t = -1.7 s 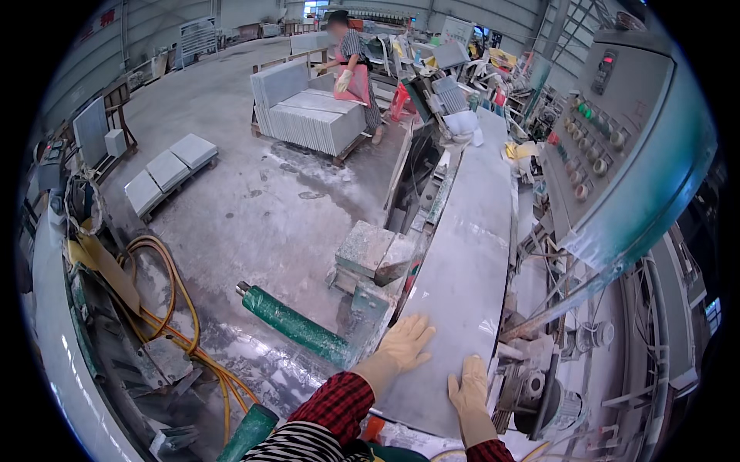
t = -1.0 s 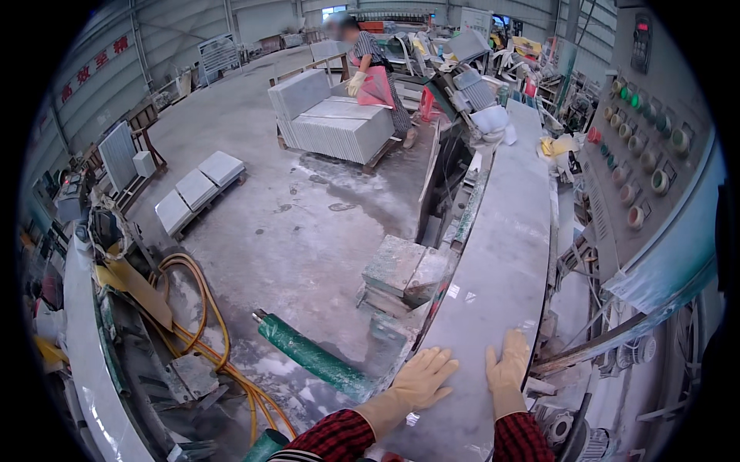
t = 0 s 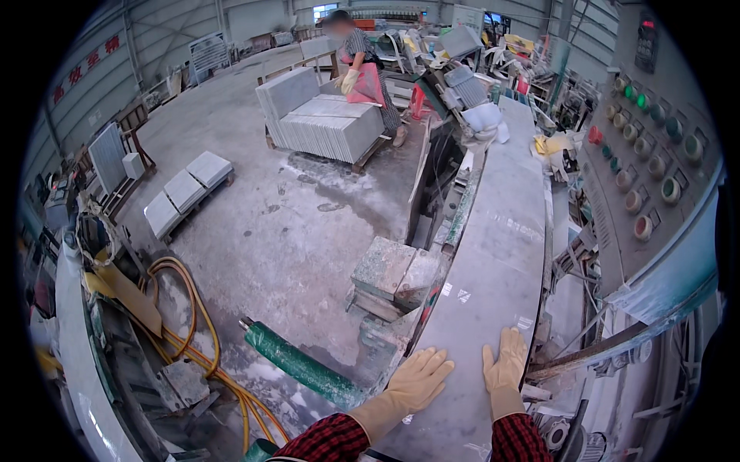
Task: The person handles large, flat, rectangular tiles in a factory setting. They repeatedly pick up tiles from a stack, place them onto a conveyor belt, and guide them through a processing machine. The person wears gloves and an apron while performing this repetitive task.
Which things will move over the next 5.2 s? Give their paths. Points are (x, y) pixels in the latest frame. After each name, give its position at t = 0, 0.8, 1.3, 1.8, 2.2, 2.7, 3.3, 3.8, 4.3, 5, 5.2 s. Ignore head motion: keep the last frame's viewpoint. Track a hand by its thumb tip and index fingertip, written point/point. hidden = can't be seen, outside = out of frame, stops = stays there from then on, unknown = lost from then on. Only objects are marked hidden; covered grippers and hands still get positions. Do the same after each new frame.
mottled light grey marble tile: (468, 358) (462, 356) (469, 349) (470, 347) (472, 341) (472, 336) (483, 327) (485, 330) (466, 348) (469, 349) (476, 331)
left hand: (443, 382)/(452, 361) (429, 339)/(439, 322) (459, 339)/(467, 315) (459, 335)/(466, 312) (463, 331)/(470, 309) (465, 326)/(470, 304) (470, 323)/(474, 298) (475, 319)/(480, 296) (412, 329)/(423, 316) (358, 372)/(367, 358) (426, 368)/(438, 348)
right hand: (488, 350)/(508, 330) (489, 340)/(508, 321) (489, 336)/(508, 319) (489, 333)/(511, 314) (491, 330)/(512, 312) (478, 278)/(489, 264) (478, 228)/(477, 224) (496, 250)/(502, 241) (430, 424)/(450, 399) (401, 380)/(414, 354) (467, 331)/(477, 316)

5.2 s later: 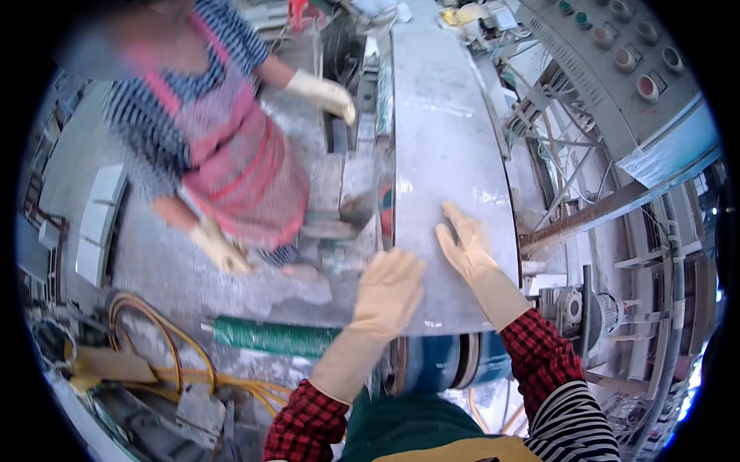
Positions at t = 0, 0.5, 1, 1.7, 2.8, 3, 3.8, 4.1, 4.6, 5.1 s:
mottled light grey marble tile: (449, 225) (439, 187) (433, 183) (447, 185) (468, 195) (466, 198) (450, 202) stops
left hand: (417, 288)/(420, 262) (441, 270)/(443, 241) (443, 270)/(444, 241) (443, 269)/(448, 237) (409, 264)/(413, 247) (416, 261)/(418, 243) outside outside outside outside
right hand: (441, 229)/(446, 209) (414, 118)/(409, 109) (409, 112)/(401, 98) (486, 122)/(492, 128) (496, 272)/(496, 258) (497, 268)/(497, 257) (471, 254)/(475, 235) (420, 318)/(413, 303) outside outside

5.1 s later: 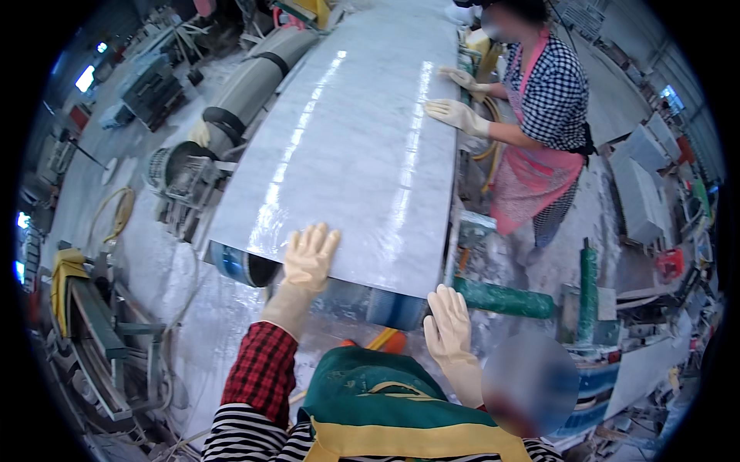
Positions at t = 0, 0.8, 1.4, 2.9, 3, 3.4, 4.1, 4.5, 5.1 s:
polished light grey marble tile: (335, 225) (290, 215) (290, 218) (284, 218) (285, 219) (291, 218) (298, 225) (316, 234) (338, 256)
left hand: (324, 262)/(336, 232) (277, 263)/(286, 240) (245, 188)/(246, 171) (227, 203)/(239, 196) (226, 204)/(240, 197) (234, 197)/(246, 191) (255, 205)/(257, 180) (290, 290)/(303, 260) (269, 269)/(289, 256)
right hand: (431, 316)/(434, 294) (350, 300)/(352, 257) (329, 282)/(316, 240) (320, 277)/(309, 252) (320, 277)/(309, 252) (318, 276)/(306, 253) (312, 279)/(302, 255) (314, 287)/(309, 259) (355, 337)/(356, 327)

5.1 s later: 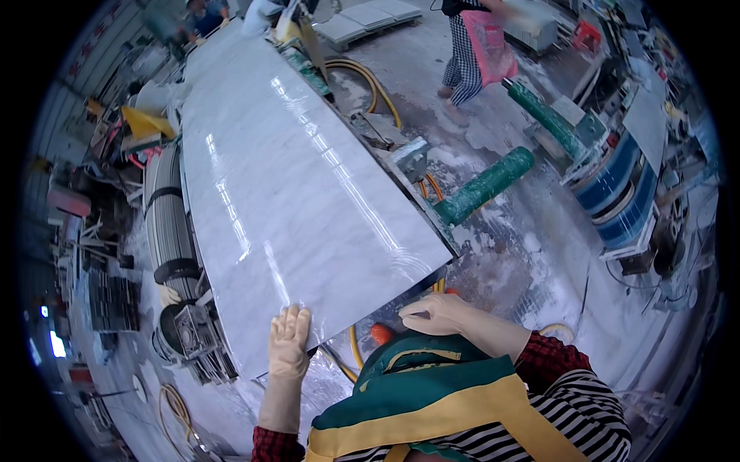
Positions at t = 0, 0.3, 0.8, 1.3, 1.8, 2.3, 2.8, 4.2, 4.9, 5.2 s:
polished light grey marble tile: (335, 277) (345, 252) (352, 253) (330, 273) (346, 272) (385, 238) (552, 170) (608, 210) (613, 187) (620, 182)
left hand: (302, 335)/(305, 312) (264, 336)/(273, 304) (269, 342)/(274, 312) (328, 344)/(330, 318) (258, 264)/(246, 261) (246, 255)/(234, 255) (486, 156)/(477, 165) (571, 181)/(556, 187) (557, 184)/(550, 190) (571, 181)/(566, 190)
right hand: (407, 321)/(402, 313) (400, 313)/(394, 308) (350, 344)/(337, 321) (356, 319)/(361, 326) (350, 321)/(354, 318) (378, 314)/(369, 309) (578, 201)/(569, 203) (592, 288)/(578, 285) (606, 251)/(591, 257) (617, 246)/(603, 249)

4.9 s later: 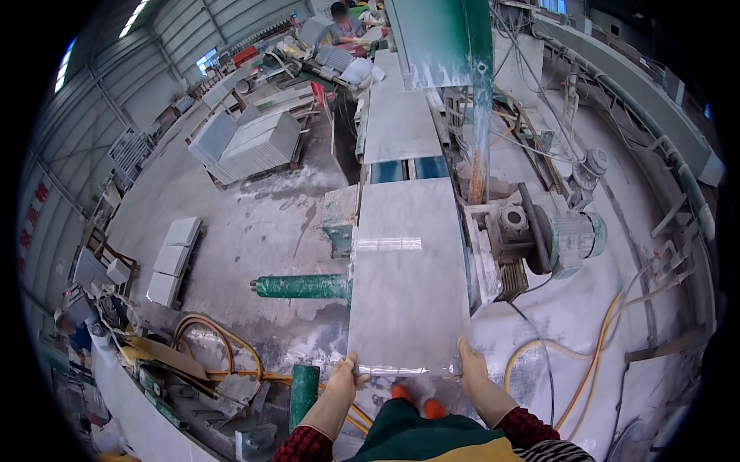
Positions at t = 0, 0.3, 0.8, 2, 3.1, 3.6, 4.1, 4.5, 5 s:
polished light grey marble tile: (408, 275) (413, 257) (412, 241) (412, 225) (413, 222) (417, 233) (408, 221) (416, 213) (426, 216)
left hand: (353, 352)/(356, 355) (362, 333)/(369, 338) (365, 321)/(372, 328) (363, 304)/(371, 311) (327, 307)/(343, 319) (279, 396)/(292, 397) outside outside outside
right hand: (460, 337)/(456, 347) (469, 316)/(462, 324) (472, 302)/(465, 314) (470, 308)/(458, 315) (449, 303)/(446, 319) (356, 270)/(354, 262) (433, 258)/(431, 249) (472, 257)/(468, 250) (400, 294)/(397, 280)

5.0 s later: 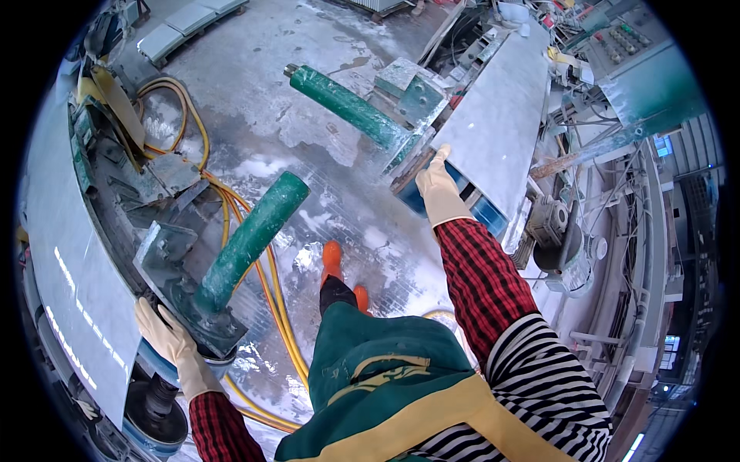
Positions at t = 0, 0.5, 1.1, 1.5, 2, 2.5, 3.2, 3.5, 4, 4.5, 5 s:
polished light grey marble tile: (491, 144) (491, 125) stops
left hand: (160, 310)/(140, 302) (160, 311)/(141, 304) (159, 308)/(143, 301) (161, 307)/(145, 301) (161, 310)/(145, 304) (160, 325)/(141, 314) (142, 317)/(130, 313) (144, 318)/(130, 315) (149, 321)/(134, 318) (153, 327)/(137, 324) (163, 323)/(145, 321)
right hand: (419, 182)/(422, 169) (377, 191)/(386, 169) (432, 287)/(439, 274) (396, 270)/(399, 254) (436, 241)/(453, 218) (464, 192)/(485, 174) (494, 200)/(507, 202) (509, 194)/(501, 207) (492, 206)/(498, 198) (448, 129)/(449, 134) (430, 197)/(431, 172)

